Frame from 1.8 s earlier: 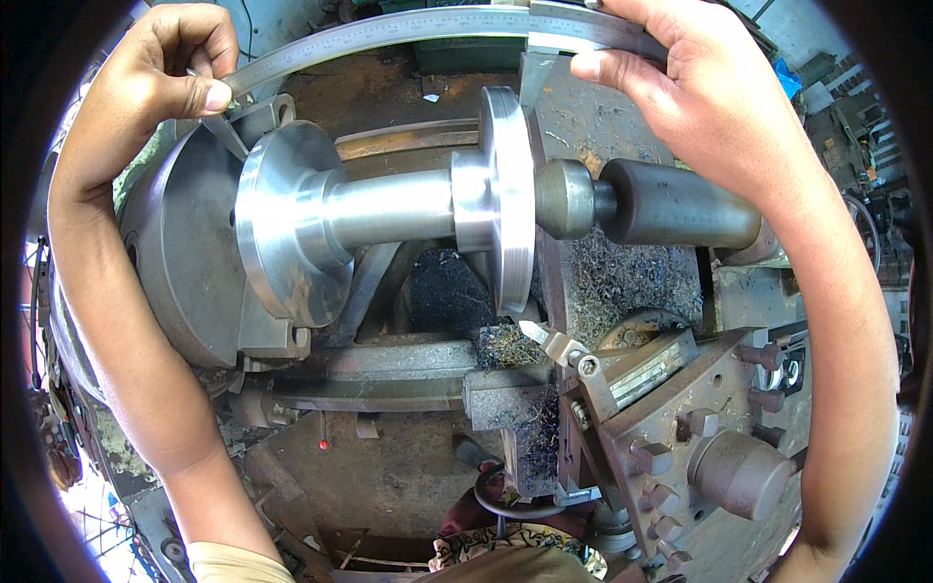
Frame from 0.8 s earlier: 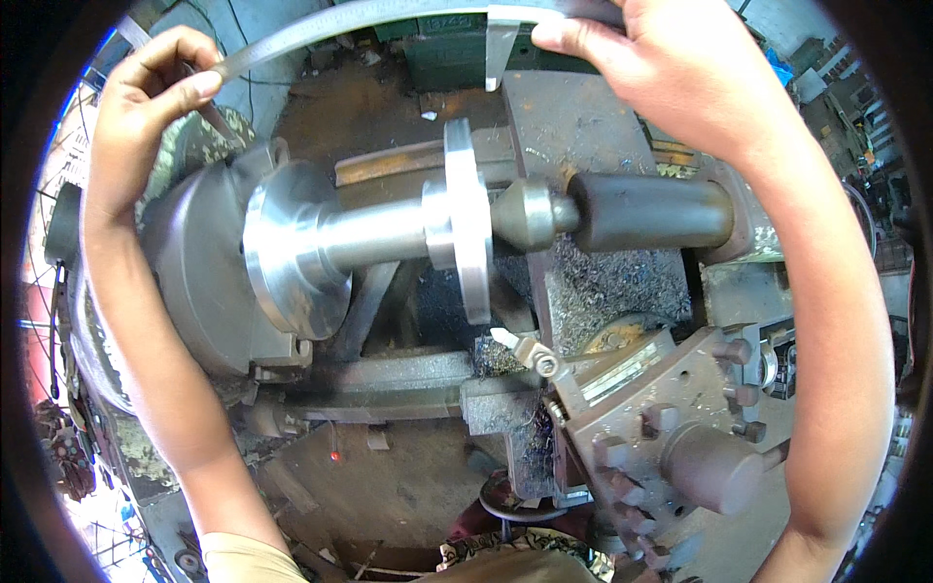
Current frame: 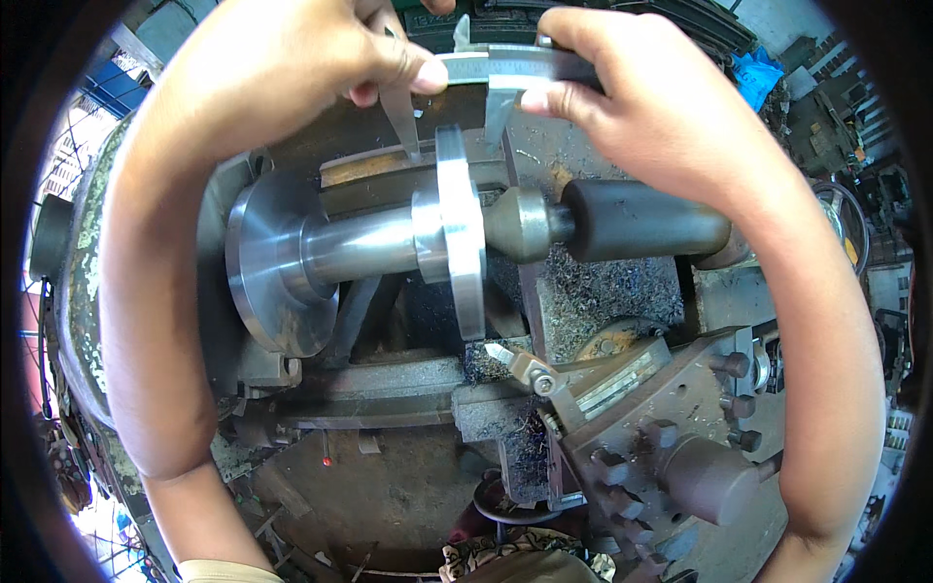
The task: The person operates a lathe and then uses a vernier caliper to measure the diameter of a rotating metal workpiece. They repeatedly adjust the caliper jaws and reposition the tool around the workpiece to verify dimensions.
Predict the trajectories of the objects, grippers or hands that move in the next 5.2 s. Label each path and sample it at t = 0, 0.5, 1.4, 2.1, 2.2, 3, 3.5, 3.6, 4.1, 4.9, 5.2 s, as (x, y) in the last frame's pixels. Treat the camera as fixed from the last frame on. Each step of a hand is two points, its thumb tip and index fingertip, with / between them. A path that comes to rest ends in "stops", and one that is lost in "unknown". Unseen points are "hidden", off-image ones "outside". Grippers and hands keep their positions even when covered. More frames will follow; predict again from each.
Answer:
steel vernier caliper: (518, 64) (509, 60) (490, 64) (492, 62) (492, 62) (492, 62) (493, 62) (492, 62) (489, 63) (346, 84) (350, 88)
left hand: (466, 63)/(453, 12) (402, 79)/(385, 90) (469, 84)/(446, 91) (439, 94)/(424, 101) (438, 93)/(423, 100) (438, 94)/(423, 97) (449, 91)/(433, 94) (455, 89)/(438, 92) (498, 83)/(476, 74) (209, 164)/(203, 153) (212, 176)/(213, 157)
right hand: (539, 93)/(557, 54) (568, 84)/(595, 69) (528, 88)/(556, 67) (531, 83)/(556, 63) (535, 84)/(561, 65) (524, 85)/(553, 65) (530, 89)/(563, 62) (529, 87)/(561, 61) (537, 86)/(567, 61) (562, 75)/(570, 29) (547, 85)/(563, 50)

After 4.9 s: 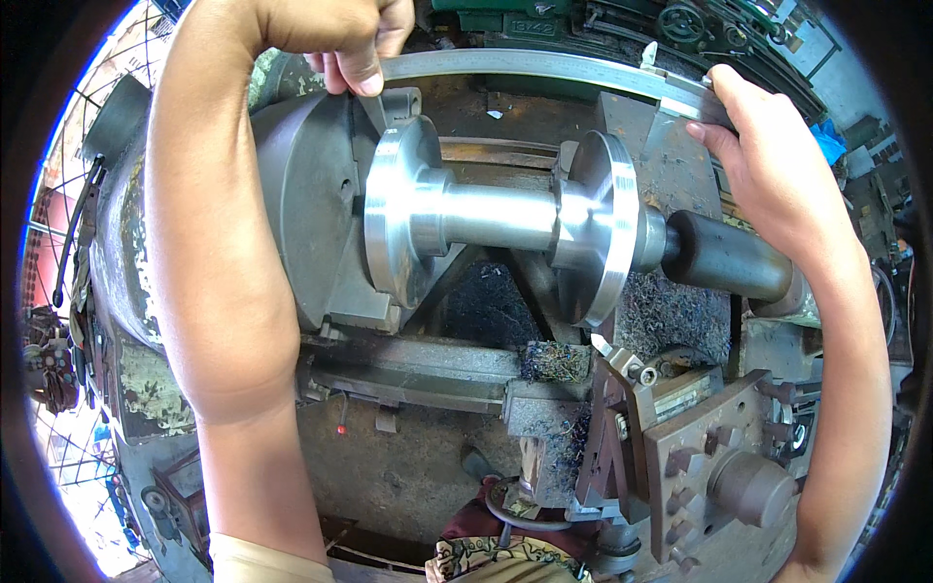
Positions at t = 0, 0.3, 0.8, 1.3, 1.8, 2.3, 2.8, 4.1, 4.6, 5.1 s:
steel vernier caliper: (532, 64) (541, 69) (544, 70) (549, 71) (560, 72) stops
left hand: (358, 85)/(354, 73) (365, 97)/(371, 78) (361, 98)/(366, 78) (353, 100)/(358, 82) (344, 94)/(370, 38) (329, 96)/(346, 41) (332, 94)/(350, 38) (339, 89)/(362, 34) (378, 97)/(388, 81) (371, 87)/(379, 72)
right hand: (699, 121)/(713, 86) (688, 126)/(706, 102) (679, 125)/(697, 97) (678, 127)/(713, 123) (682, 125)/(711, 115) (684, 122)/(710, 115) (678, 129)/(711, 111) (680, 134)/(707, 113) (679, 132)/(706, 111) (670, 126)/(698, 108)

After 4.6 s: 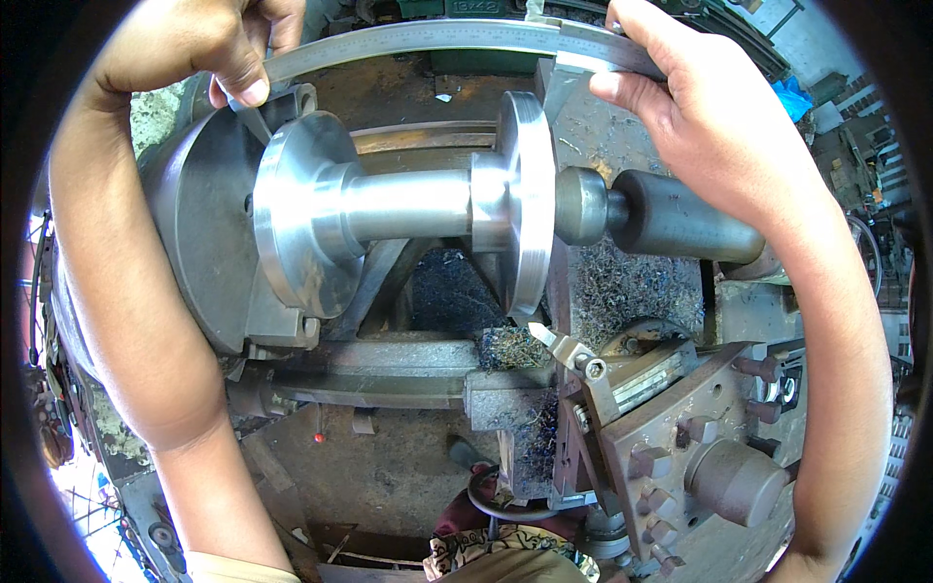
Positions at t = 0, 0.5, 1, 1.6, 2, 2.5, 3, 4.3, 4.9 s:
left hand: (260, 105)/(272, 84) (256, 95)/(266, 76) (250, 97)/(258, 78) (244, 100)/(267, 38) (233, 98)/(256, 40) (231, 98)/(252, 41) (231, 97)/(254, 38) (271, 79)/(272, 66) (244, 67)/(265, 33)
right hand: (605, 77)/(637, 48) (594, 72)/(626, 46) (588, 70)/(623, 42) (604, 76)/(637, 50) (608, 74)/(640, 49) (606, 76)/(640, 54) (605, 75)/(636, 51) stops

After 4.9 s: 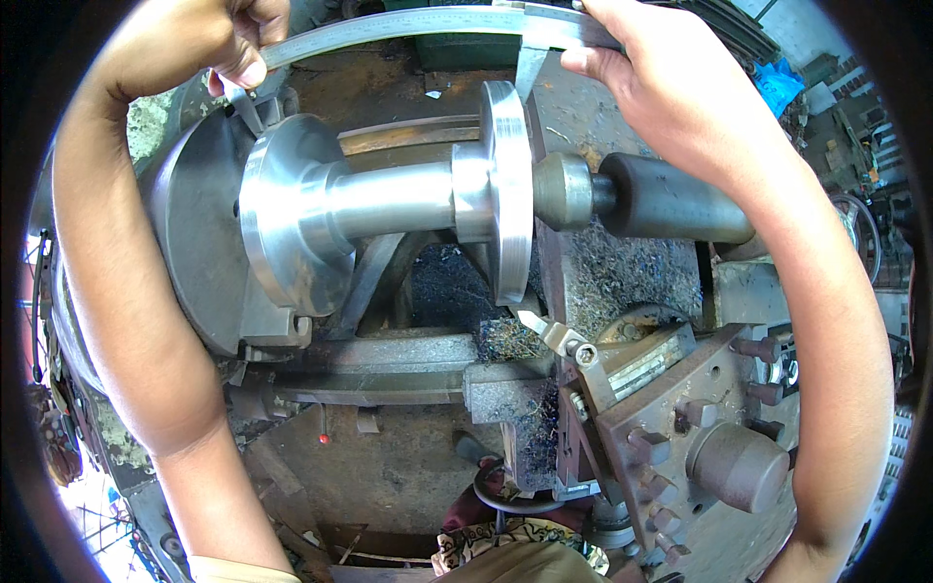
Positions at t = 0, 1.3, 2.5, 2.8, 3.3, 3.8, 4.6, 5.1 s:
steel vernier caliper: (437, 20) (405, 38) (410, 42) (415, 36) (408, 38) (406, 46) stops
left hand: (228, 76)/(246, 41) (237, 122)/(252, 84) (219, 111)/(221, 78) (220, 110)/(223, 77) (219, 116)/(221, 84) (230, 119)/(233, 82) (233, 123)/(230, 103) (236, 121)/(234, 102)
right hand: (582, 52)/(610, 42) (609, 62)/(623, 27) (619, 83)/(639, 55) (618, 86)/(639, 60) (589, 62)/(610, 37) (582, 74)/(606, 49) (578, 65)/(599, 42) (575, 69)/(600, 47)

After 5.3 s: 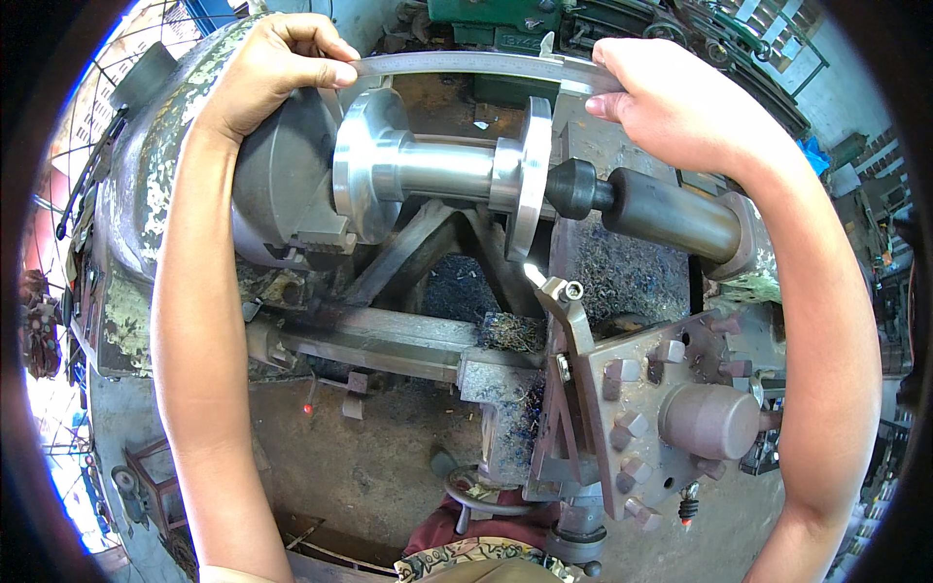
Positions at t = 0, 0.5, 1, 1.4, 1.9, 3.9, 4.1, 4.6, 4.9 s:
steel vernier caliper: (481, 64) (480, 63) (481, 66) (477, 71) (480, 57) (476, 55) (478, 55) (477, 55) (493, 25)
left hand: (349, 78)/(347, 66) (347, 86)/(336, 72) (348, 73)/(350, 59) (346, 77)/(350, 59) (339, 68)/(344, 49) (318, 63)/(329, 33) (315, 65)/(327, 34) (316, 62)/(328, 31) (320, 28)/outside
right hand: (593, 95)/(612, 81) (596, 88)/(609, 69) (589, 107)/(613, 94) (582, 109)/(609, 97) (596, 96)/(617, 83) (600, 98)/(623, 95) (603, 102)/(623, 96) (597, 99)/(617, 90) (627, 87)/(643, 72)

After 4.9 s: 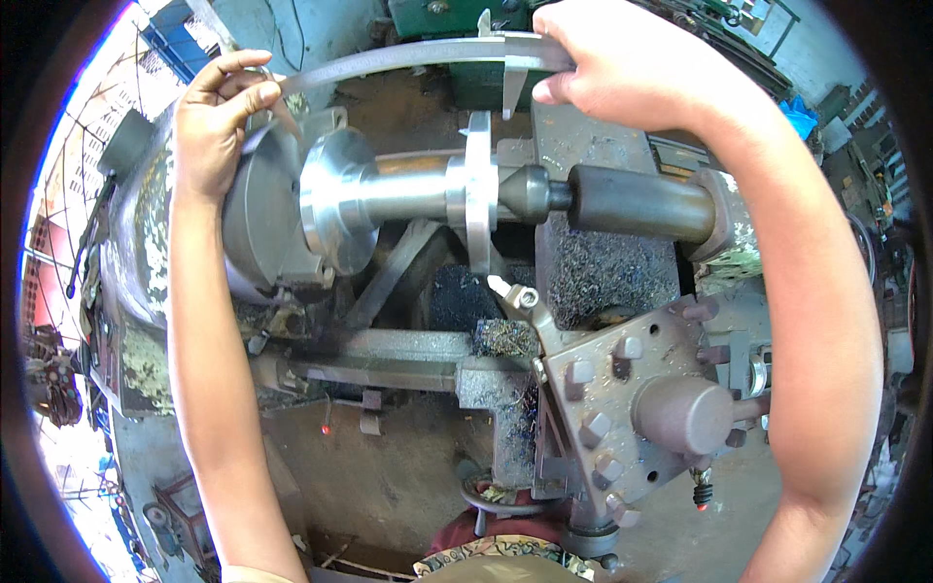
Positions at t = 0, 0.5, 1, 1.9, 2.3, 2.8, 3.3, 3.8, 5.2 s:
steel vernier caliper: (420, 52) (535, 70) (531, 59) (507, 83) stops
left hand: (270, 85)/(269, 52) (441, 72)/(479, 36) (448, 60)/(436, 68) (464, 84)/(449, 92) (467, 81)/(451, 87) (455, 80)/(443, 81) (456, 81)/(442, 82) (462, 83)/(450, 82) unknown
right hand: (557, 86)/(576, 65) (567, 89)/(577, 76) (576, 87)/(599, 83) (537, 101)/(562, 93) (525, 104)/(554, 101) stops

